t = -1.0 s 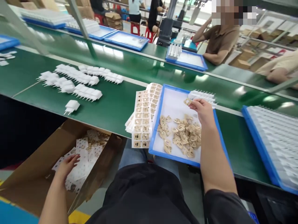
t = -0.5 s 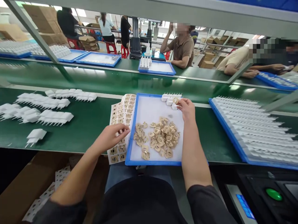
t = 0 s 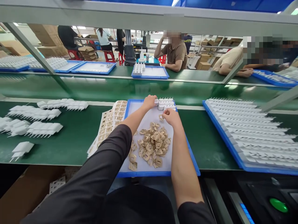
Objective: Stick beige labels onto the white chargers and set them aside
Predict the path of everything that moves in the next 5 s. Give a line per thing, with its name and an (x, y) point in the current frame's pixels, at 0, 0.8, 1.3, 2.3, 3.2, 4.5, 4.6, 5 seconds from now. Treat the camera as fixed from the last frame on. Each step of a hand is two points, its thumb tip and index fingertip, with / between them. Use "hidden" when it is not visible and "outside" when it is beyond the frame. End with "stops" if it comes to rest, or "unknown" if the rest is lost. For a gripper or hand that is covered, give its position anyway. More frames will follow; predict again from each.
white charger: (156, 101) (117, 146) (123, 154) (122, 160) (121, 160) (118, 158) (120, 155) (113, 153)
beige label: (162, 116) (144, 137) (125, 159) (121, 161) (120, 161) (118, 162) (121, 174) (155, 136)
left hand: (156, 105)/(158, 98) (117, 154)/(117, 139) (121, 163)/(124, 146) (123, 165)/(122, 153) (122, 163)/(121, 154) (122, 161)/(118, 152) (122, 161)/(117, 151) (113, 158)/(110, 148)
right hand: (164, 116)/(164, 115) (115, 146)/(119, 146) (129, 155)/(131, 155) (126, 158)/(128, 157) (124, 156)/(125, 157) (120, 165)/(114, 166) (126, 165)/(123, 166) (157, 139)/(157, 136)

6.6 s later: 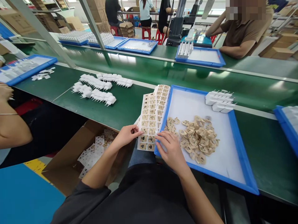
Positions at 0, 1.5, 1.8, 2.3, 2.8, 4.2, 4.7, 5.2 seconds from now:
white charger: hidden (214, 100) (214, 100) (216, 101) (187, 145) (179, 147) stops
sheet of beige labels: (149, 122) (155, 114) stops
beige label: hidden hidden (191, 146) (193, 147) (189, 157) (180, 147) stops
left hand: (144, 132)/(137, 135) (161, 117)/(153, 121) (205, 108)/(210, 96) (214, 108)/(218, 101) (185, 152)/(182, 139) (175, 152)/(181, 141) (176, 152)/(182, 141) (177, 152)/(179, 142)
right hand: (158, 142)/(153, 139) (196, 145)/(196, 145) (196, 147)/(195, 147) (199, 148)/(197, 149) (196, 157)/(196, 158) (186, 145)/(187, 145) (184, 145)/(186, 144) (185, 143)/(185, 140)

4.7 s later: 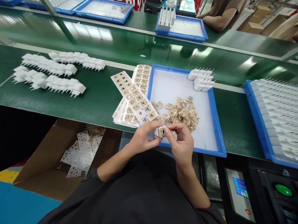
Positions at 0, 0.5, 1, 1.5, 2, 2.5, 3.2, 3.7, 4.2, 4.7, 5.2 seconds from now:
white charger: (161, 132) (161, 131) (160, 132) (160, 130) (120, 102) (86, 88) (88, 90) stops
white charger: hidden hidden hidden hidden hidden hidden hidden (196, 74) (196, 74) (200, 74) (186, 115)
sheet of beige labels: (134, 98) (134, 98) (134, 98) (134, 98) (134, 98) (134, 98) (137, 102) (136, 109) (135, 103) stops
beige label: (162, 132) (161, 132) (160, 134) (178, 143) hidden hidden hidden hidden hidden hidden hidden
beige label: hidden hidden hidden hidden hidden hidden hidden (161, 116) (184, 124) (184, 126) (183, 129)
left hand: (159, 137)/(164, 126) (161, 137)/(161, 127) (159, 136)/(161, 130) (160, 137)/(159, 126) (120, 105)/(116, 95) (97, 88)/(91, 81) (156, 109)/(160, 107) (162, 111)/(165, 106) (168, 102)/(170, 99) (199, 78)/(201, 70) (180, 121)/(180, 109)
right hand: (166, 129)/(168, 128) (168, 127)/(168, 124) (166, 128)/(164, 128) (180, 135)/(179, 136) (185, 124)/(184, 121) (180, 122)/(178, 120) (161, 110)/(159, 108) (164, 114)/(162, 114) (190, 125)/(189, 125) (186, 128)/(184, 129) (188, 131)/(188, 131)

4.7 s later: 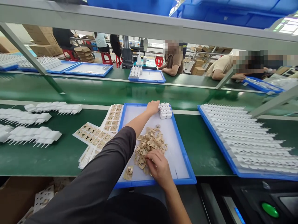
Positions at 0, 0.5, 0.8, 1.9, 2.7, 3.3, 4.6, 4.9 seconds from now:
white charger: (159, 106) (135, 147) (128, 161) (123, 167) (123, 167) (122, 168) (58, 139) (58, 139)
sheet of beige labels: (100, 138) (100, 138) (100, 138) (100, 138) (100, 138) (100, 138) (101, 145) (100, 145)
beige label: (145, 156) (143, 159) (128, 172) (125, 167) (123, 170) (119, 170) hidden hidden
left hand: (160, 109)/(160, 103) (134, 152)/(137, 140) (128, 168)/(131, 153) (124, 173)/(125, 160) (123, 172)/(120, 166) (121, 174)/(119, 163) (108, 137)/(112, 130) (120, 142)/(126, 137)
right hand: (148, 158)/(145, 159) (148, 161)/(146, 161) (134, 167)/(135, 167) (131, 161)/(132, 161) (129, 163)/(130, 159) (124, 168)/(122, 168) (128, 145)/(128, 144) (128, 142)/(127, 142)

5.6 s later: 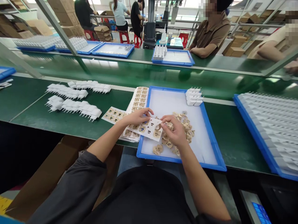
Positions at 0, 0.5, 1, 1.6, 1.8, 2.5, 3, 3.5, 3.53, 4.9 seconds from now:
white charger: (190, 101) (190, 101) (192, 107) (164, 134) (162, 134) (160, 137) (160, 138) (157, 137) (157, 137) (141, 138)
beige label: (159, 126) (174, 138) (170, 142) (164, 147) (162, 148) (163, 138) (162, 139) (161, 139) (160, 139) (157, 141)
left hand: (150, 119)/(152, 116) (188, 108)/(188, 98) (189, 110)/(192, 101) (164, 141)/(165, 131) (161, 140)/(162, 129) (158, 144)/(164, 133) (157, 144)/(163, 133) (159, 143)/(163, 134) (159, 143)/(163, 134) (157, 144)/(156, 137)
right hand: (162, 124)/(161, 125) (180, 138)/(178, 139) (181, 139)/(179, 141) (170, 145)/(171, 145) (167, 146)/(167, 146) (169, 136)/(170, 137) (168, 137)/(169, 136) (164, 137)/(166, 137) (164, 137)/(167, 136) (161, 137)/(162, 133)

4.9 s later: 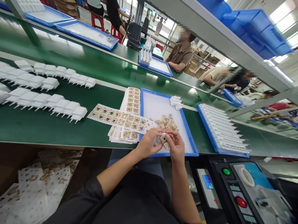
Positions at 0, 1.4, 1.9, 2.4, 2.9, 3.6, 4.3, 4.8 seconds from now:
white charger: (162, 138) (75, 86) (70, 85) (81, 88) stops
left hand: (162, 142)/(163, 136) (77, 85)/(69, 83) (70, 88)/(62, 81) (143, 115)/(142, 110) (151, 131)/(151, 128) (146, 126)/(146, 126) (146, 128)/(145, 124) (146, 129)/(145, 124)
right hand: (167, 136)/(166, 132) (166, 138)/(164, 135) (165, 136)/(162, 135) (175, 119)/(175, 114) (177, 110)/(180, 109) (152, 131)/(151, 127) stops

